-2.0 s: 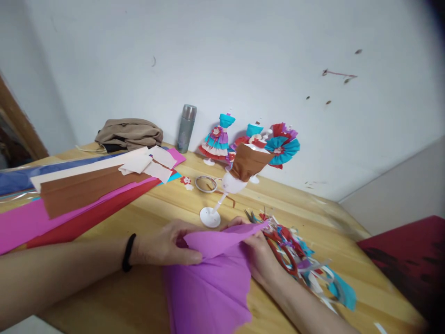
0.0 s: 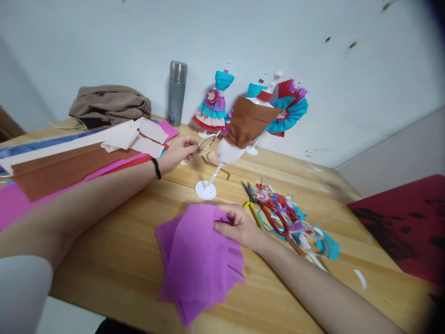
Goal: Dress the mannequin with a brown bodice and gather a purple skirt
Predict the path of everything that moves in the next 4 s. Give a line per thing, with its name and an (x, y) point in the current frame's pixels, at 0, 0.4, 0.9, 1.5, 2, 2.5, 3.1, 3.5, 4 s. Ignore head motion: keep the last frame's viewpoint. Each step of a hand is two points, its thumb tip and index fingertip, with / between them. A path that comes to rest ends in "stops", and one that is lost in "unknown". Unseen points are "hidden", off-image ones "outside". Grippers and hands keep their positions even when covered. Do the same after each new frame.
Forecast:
purple crepe paper: (199, 260) (203, 262) (197, 247) (195, 241) stops
thin white tape roll: (202, 145) (191, 156) (189, 174) (193, 176) (211, 178) (218, 187) (213, 192) (214, 189) (215, 186)
small mannequin with brown bodice: (236, 139) (236, 139) (236, 139) (239, 127) stops
left hand: (200, 147)/(198, 150) (184, 151)/(183, 160) (176, 173)/(175, 185) (178, 176)/(179, 186) (198, 175)/(194, 185) (200, 172)/(201, 173) (201, 185)/(208, 182) (198, 182)/(206, 178) (199, 180)/(205, 176)
right hand: (209, 231)/(203, 226) (210, 219)/(209, 224) (215, 206)/(209, 212) (206, 199)/(202, 187) (230, 186)/(223, 179) (224, 195)/(216, 195) (219, 199)/(212, 194) (223, 198)/(216, 196) (227, 199)/(218, 202)

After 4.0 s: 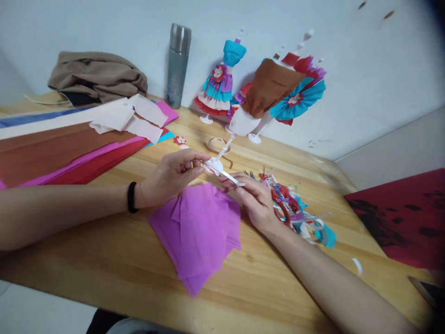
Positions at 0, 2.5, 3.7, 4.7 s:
thin white tape roll: (221, 174) (220, 182) (215, 153) (217, 158)
scissors with yellow and red handles: (280, 210) (280, 210) (280, 210) (263, 199)
left hand: (204, 167)/(210, 163) (210, 189)/(211, 193) (197, 153)/(197, 161) (202, 161)/(199, 169)
right hand: (234, 189)/(223, 192) (236, 182)/(231, 184) (251, 165)/(254, 171) (260, 198)/(262, 192)

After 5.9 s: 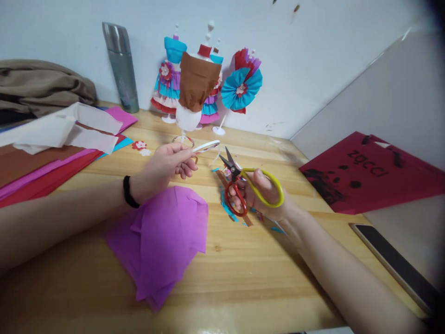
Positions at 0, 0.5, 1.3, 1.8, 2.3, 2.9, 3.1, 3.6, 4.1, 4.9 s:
thin white tape roll: (204, 148) (210, 160) (211, 152) (215, 150) (216, 152) (196, 158) (191, 166) (193, 169) (192, 171) (194, 162)
scissors with yellow and red handles: (246, 182) (245, 183) (247, 182) (221, 199) (232, 187) (227, 194) stops
left hand: (194, 151)/(193, 161) (201, 164)/(198, 173) (202, 157)/(199, 166) (202, 154)/(201, 165) (202, 156)/(200, 167) (187, 154)/(189, 158) (177, 160)/(177, 167) (178, 168)/(176, 175) (185, 168)/(183, 171) (180, 163)/(179, 174)
right hand: (252, 169)/(238, 191) (251, 172)/(236, 189) (237, 175)/(240, 181) (226, 205)/(219, 191) (235, 183)/(230, 182) (204, 155)/(209, 173) (196, 165)/(200, 180) (199, 166)/(193, 175) (200, 163)/(197, 171) (226, 160)/(216, 149)

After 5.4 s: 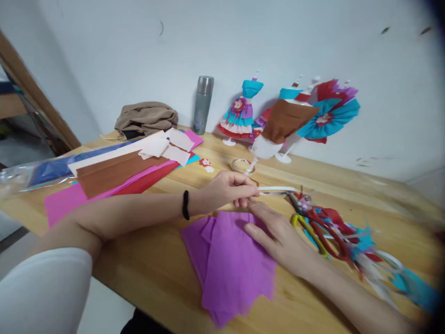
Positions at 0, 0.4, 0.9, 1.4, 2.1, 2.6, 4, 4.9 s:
purple crepe paper: (229, 262) (233, 268) (246, 270) (248, 269) (253, 245) (273, 223) (360, 271) (263, 271)
thin white tape roll: (275, 191) (267, 192) (265, 196) (262, 195) hidden hidden (258, 190) (258, 189)
left hand: (258, 190)/(256, 199) (253, 191)/(250, 200) (250, 195)/(248, 205) (250, 197)/(247, 205) (255, 201)/(248, 207) (252, 197)/(245, 202) (250, 193)/(245, 202) (247, 194)/(245, 202)
right hand: (240, 221)/(234, 211) (252, 235)/(245, 230) (291, 237)/(270, 237) (273, 235)/(279, 240) (292, 189)/(302, 196) (369, 173)/(405, 176) (434, 195)/(438, 177) (272, 256)/(272, 262)

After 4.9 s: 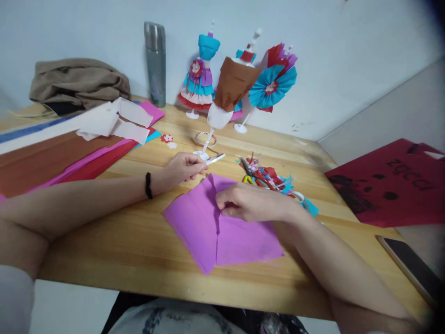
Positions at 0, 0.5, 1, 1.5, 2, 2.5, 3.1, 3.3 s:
purple crepe paper: (219, 225) (251, 237) (218, 235) (234, 236) (249, 228) (252, 233) (243, 242) (236, 236)
right hand: (225, 212)/(225, 217) (237, 190)/(264, 194) (200, 205)/(200, 193) (222, 194)/(235, 194) (236, 181)/(241, 170) (220, 190)/(227, 189) (225, 191)/(228, 189) (223, 188)/(237, 189)

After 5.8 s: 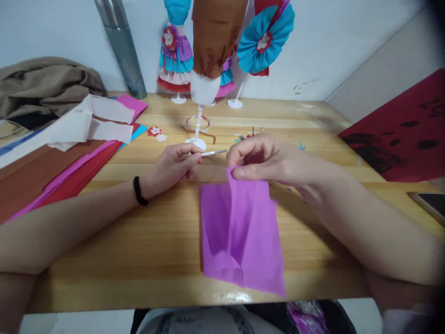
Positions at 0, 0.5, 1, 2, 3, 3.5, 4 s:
right hand: (224, 178)/(237, 176) (219, 174)/(230, 170) (212, 168)/(224, 176) (209, 171)/(215, 179) (208, 162)/(219, 166) (209, 166)/(217, 170) (212, 165)/(217, 172)

